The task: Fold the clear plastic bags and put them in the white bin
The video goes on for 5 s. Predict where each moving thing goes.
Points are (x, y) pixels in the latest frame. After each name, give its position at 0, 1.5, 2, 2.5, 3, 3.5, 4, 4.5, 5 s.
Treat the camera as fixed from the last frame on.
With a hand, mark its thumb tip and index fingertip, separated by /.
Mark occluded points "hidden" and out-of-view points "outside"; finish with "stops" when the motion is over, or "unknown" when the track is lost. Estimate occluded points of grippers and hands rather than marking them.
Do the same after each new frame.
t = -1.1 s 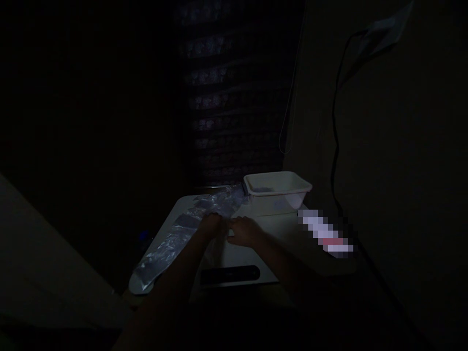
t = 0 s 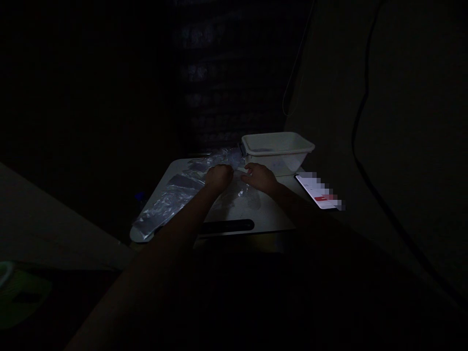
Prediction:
clear plastic bag: (238, 190) (258, 175) (257, 184) (258, 184) (256, 183) (256, 179) (257, 182) (261, 180) (265, 177)
left hand: (232, 173)/(230, 175) (230, 158)/(231, 162) (248, 170)/(249, 163) (245, 165)/(247, 163) (239, 164)/(239, 165) (235, 154)/(234, 155) (244, 164)/(242, 163) (253, 167)/(248, 168) (245, 190)/(246, 189)
right hand: (242, 176)/(244, 169) (285, 167)/(289, 159) (262, 166)/(256, 168) (268, 168)/(263, 166) (277, 166)/(271, 165) (274, 168)/(271, 162) (276, 169)/(269, 166) (276, 169)/(272, 164) (292, 174)/(281, 166)

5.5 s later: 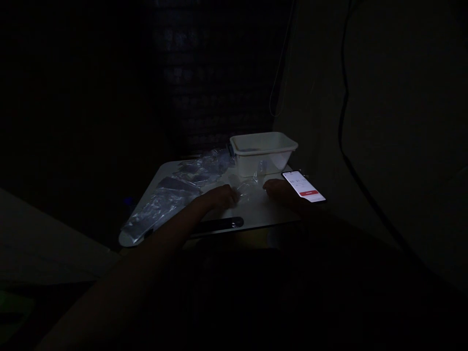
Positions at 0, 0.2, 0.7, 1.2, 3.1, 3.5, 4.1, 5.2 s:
clear plastic bag: (251, 186) (251, 187) (249, 192) (249, 193) (243, 187) stops
left hand: (230, 206)/(234, 206) (240, 198)/(244, 195) (255, 212)/(248, 197) unknown
right hand: (269, 189)/(263, 189) (257, 197)/(251, 190) (259, 199)/(254, 192) (257, 198)/(252, 192) (243, 199)/(231, 198) (247, 196)/(235, 194) (247, 198)/(235, 197) (248, 192)/(244, 194)

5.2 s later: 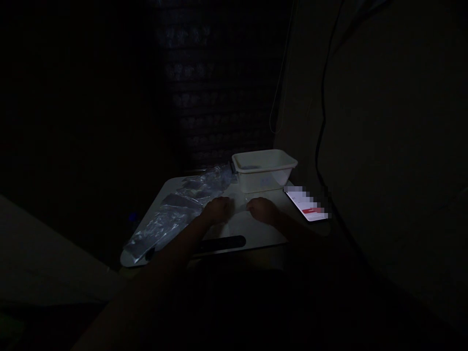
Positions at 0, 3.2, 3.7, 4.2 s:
clear plastic bag: (244, 206) (257, 214) stops
left hand: (233, 204)/(233, 200) (255, 226)/(249, 228) (263, 229)/(260, 215) (261, 227)/(259, 215)
right hand: (251, 208)/(246, 210) (258, 196)/(256, 200) (261, 213)/(260, 200) (260, 224)/(257, 207)

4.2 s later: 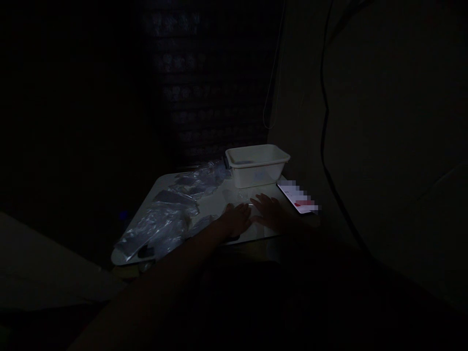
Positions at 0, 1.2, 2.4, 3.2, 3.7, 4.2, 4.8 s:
left hand: (255, 221)/(252, 210) (231, 228)/(237, 213) (230, 216)/(230, 221) (241, 213)/(241, 204) (251, 222)/(244, 208) unknown
right hand: (254, 218)/(251, 202) (267, 214)/(258, 212) (264, 206)/(263, 204) (267, 202)/(264, 197) unknown

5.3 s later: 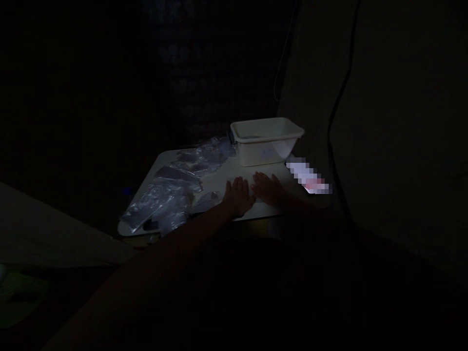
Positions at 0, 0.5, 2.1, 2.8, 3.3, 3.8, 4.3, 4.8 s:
clear plastic bag: (253, 188) (252, 184) (262, 181) (245, 175) (245, 183) (244, 183) (245, 179) (246, 187)
left hand: (256, 196)/(246, 182) (241, 183)/(235, 173) (269, 201)/(268, 203) (230, 158)/(236, 158) (233, 178)/(235, 177) (233, 180)/(235, 178) (228, 179)/(232, 174) (225, 186)/(230, 183)

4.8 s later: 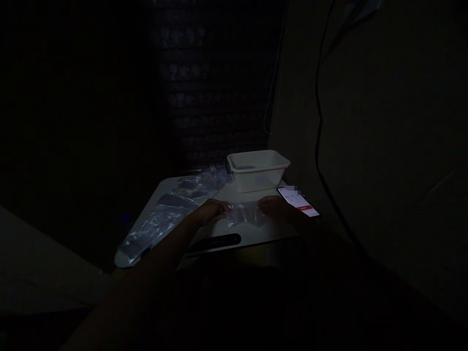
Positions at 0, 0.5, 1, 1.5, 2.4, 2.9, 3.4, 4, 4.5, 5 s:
clear plastic bag: (244, 214) (244, 213) (240, 217) (241, 218) (248, 214) (243, 210) (236, 199) (241, 197) (240, 194) (238, 201)
left hand: (224, 212)/(229, 210) (238, 218)/(236, 206) (239, 225)/(239, 211) (241, 225)/(236, 211) (238, 215)/(236, 215) (232, 207)/(236, 206) (234, 200)/(236, 200) (233, 199)/(232, 201) (232, 199)/(232, 200) (230, 199)/(233, 194)
right hand: (263, 205)/(259, 204) (253, 205)/(247, 197) (231, 218)/(231, 208) (241, 218)/(244, 207) unknown

